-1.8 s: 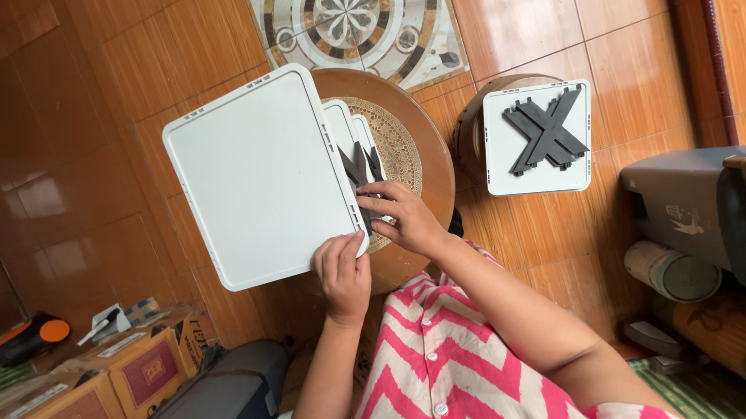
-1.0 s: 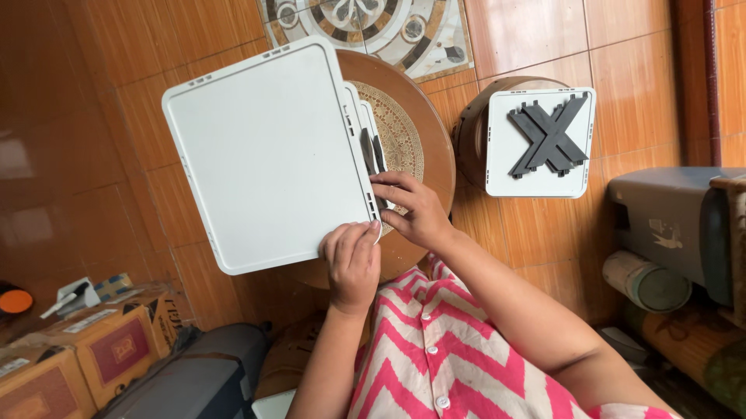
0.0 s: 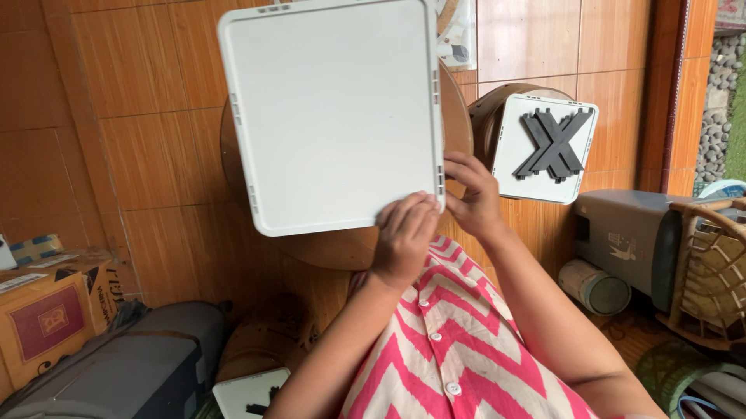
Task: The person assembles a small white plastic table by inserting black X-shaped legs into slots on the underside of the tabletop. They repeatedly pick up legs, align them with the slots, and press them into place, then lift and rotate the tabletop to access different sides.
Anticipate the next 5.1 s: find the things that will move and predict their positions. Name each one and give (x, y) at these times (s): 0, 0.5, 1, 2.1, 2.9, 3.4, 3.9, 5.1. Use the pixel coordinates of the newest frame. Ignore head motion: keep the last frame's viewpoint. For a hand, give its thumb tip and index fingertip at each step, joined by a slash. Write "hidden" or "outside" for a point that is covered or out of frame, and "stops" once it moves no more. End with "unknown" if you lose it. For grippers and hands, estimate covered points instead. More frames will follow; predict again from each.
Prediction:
left hand: (436, 215)/(437, 206) (434, 220)/(438, 209) (437, 217)/(440, 207) (440, 212)/(441, 204) (439, 216)/(441, 207) (440, 217)/(442, 207) (430, 208)/(430, 176) (266, 154)/(248, 139)
right hand: (434, 189)/(436, 164) (438, 184)/(436, 157) (437, 183)/(436, 155) (441, 180)/(437, 152) (440, 180)/(437, 152) (440, 179)/(439, 151) (438, 180)/(437, 153) (439, 158)/(434, 139)

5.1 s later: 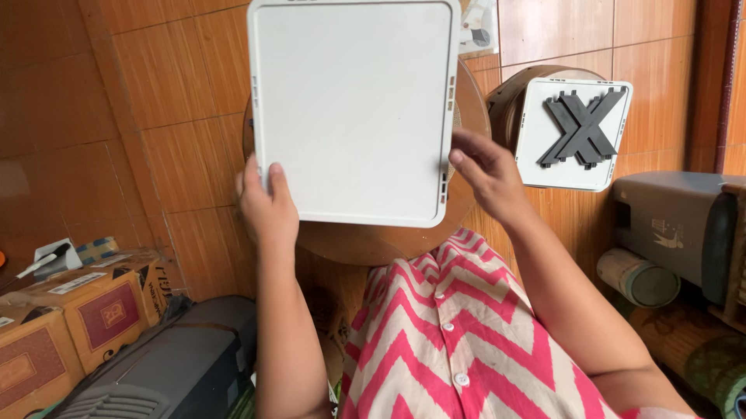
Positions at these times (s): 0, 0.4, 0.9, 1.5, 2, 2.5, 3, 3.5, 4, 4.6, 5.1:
white square plastic tabletop panel: (352, 112) (343, 125) (346, 138) (343, 122) (343, 122) (346, 118) (346, 117) (336, 112) (327, 119) (321, 121) (333, 128)
left hand: (272, 163)/(255, 149) (266, 194)/(259, 189) (418, 245)/(407, 220) (417, 227)/(441, 208) (429, 215)/(445, 206) (456, 233)/(465, 226) (442, 206)/(439, 198) (449, 222)/(440, 213) (442, 220)/(432, 215) (435, 223)/(424, 213) (434, 220)/(428, 211)
right hand: (450, 155)/(445, 134) (439, 151)/(439, 129) (463, 207)/(452, 166) (452, 194)/(448, 168) (452, 191)/(450, 166) stops

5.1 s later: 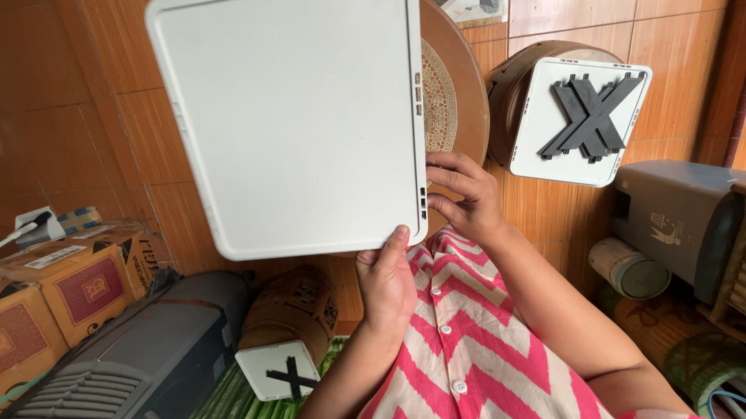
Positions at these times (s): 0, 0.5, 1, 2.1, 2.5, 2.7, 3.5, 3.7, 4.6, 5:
white square plastic tabletop panel: (296, 123) (292, 122) (293, 121) (293, 127) (306, 138) (306, 138) (307, 159) (321, 167) (313, 143) (310, 142)
left hand: (400, 232)/(393, 222) (399, 225)/(395, 218) (396, 226)/(394, 213) (398, 293)/(408, 279) (180, 224)/(192, 212) (231, 206)/(229, 186) (258, 91)/(254, 60) (319, 48)/(315, 19) (338, 47)/(335, 34) (339, 47)/outside
right hand: (419, 202)/(421, 170) (433, 155)/(426, 121) (405, 100)/(400, 68) (392, 121)/(406, 94) (430, 154)/(427, 133) (440, 212)/(431, 177) (357, 40)/(345, 12) (384, 31)/(374, 31) (375, 59)/(368, 54) (393, 20)/(374, 6)

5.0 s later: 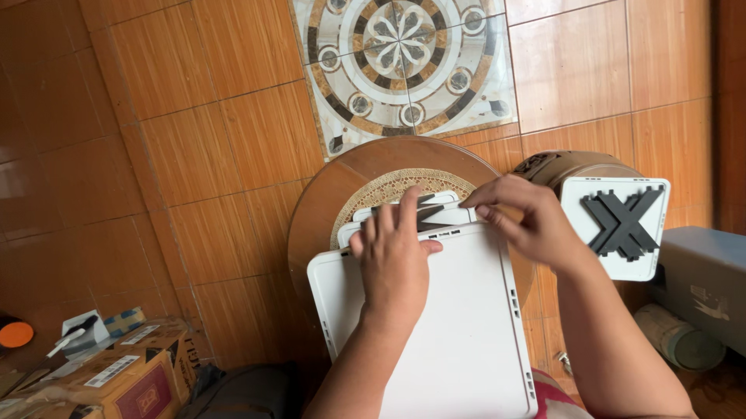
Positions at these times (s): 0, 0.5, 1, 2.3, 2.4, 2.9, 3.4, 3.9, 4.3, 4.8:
white square plastic tabletop panel: (422, 328) (415, 333) (420, 326) (421, 337) (428, 336) (445, 320) (434, 329) stops
left hand: (440, 243)/(415, 187) (385, 242)/(356, 218) (335, 240)/(334, 237) (378, 354)/(371, 332) (379, 358)/(367, 341) (383, 370)/(369, 358) (375, 379)/(364, 368) (376, 374)/(364, 364) (371, 376)/(359, 367) (375, 381)/(361, 372)
right hand: (483, 217)/(467, 209) (457, 254)/(432, 224) (395, 284)/(365, 244) outside/(355, 387) outside/(357, 393) (421, 403)/(408, 401) (416, 409)/(410, 415) (415, 411)/(381, 407) (414, 415)/(382, 416) (411, 411)/(381, 409)

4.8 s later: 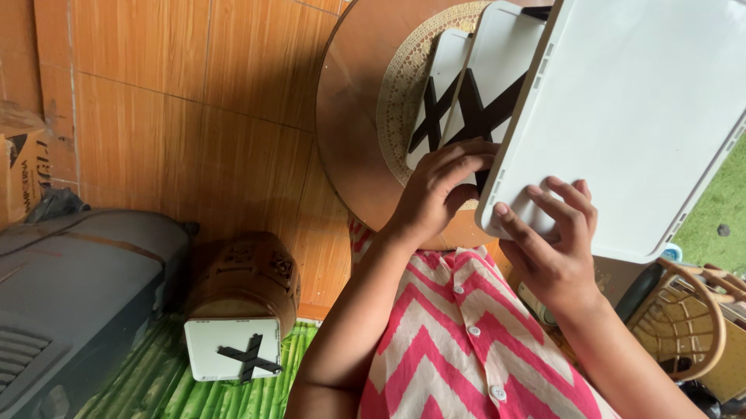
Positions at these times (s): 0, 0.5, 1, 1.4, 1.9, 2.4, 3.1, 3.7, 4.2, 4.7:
white square plastic tabletop panel: (625, 119) (640, 117) (634, 105) (627, 85) (640, 76) (647, 71) (640, 86) (681, 98) (617, 145) (612, 158)
left hand: (480, 188)/(497, 157) (463, 186)/(484, 157) (512, 108)/(525, 59) (514, 96)/(524, 46) (510, 101)/(519, 49) (505, 107)/(520, 42) (507, 94)/(506, 52) (481, 170)/(499, 141) (552, 201)/(581, 160) (545, 196)/(560, 159)
right hand: (498, 236)/(495, 211) (502, 241)/(498, 206) (569, 78)/(526, 40) (548, 58)/(529, 29) (546, 54)/(526, 22) (547, 55)/(533, 32) (550, 62)/(555, 8) (496, 208)/(511, 159) (628, 241)/(656, 210) (631, 254)/(648, 228)

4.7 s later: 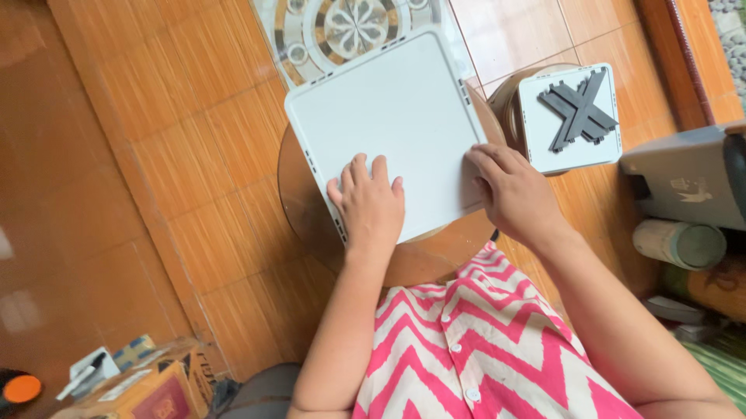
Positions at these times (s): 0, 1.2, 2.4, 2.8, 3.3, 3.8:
black X-shaped plastic leg: (583, 106) (569, 112) (607, 96) (576, 117) (551, 121) (527, 94)
left hand: (397, 184)/(384, 156) (562, 182)/(560, 174) (577, 169)/(573, 148) (531, 207)/(531, 192) (431, 228)/(435, 216) (429, 179)/(431, 165)
right hand: (482, 180)/(473, 156) (591, 132)/(595, 115) (617, 124)/(612, 121) (583, 155)/(581, 139) (539, 165)/(546, 148) (527, 138)/(528, 118)

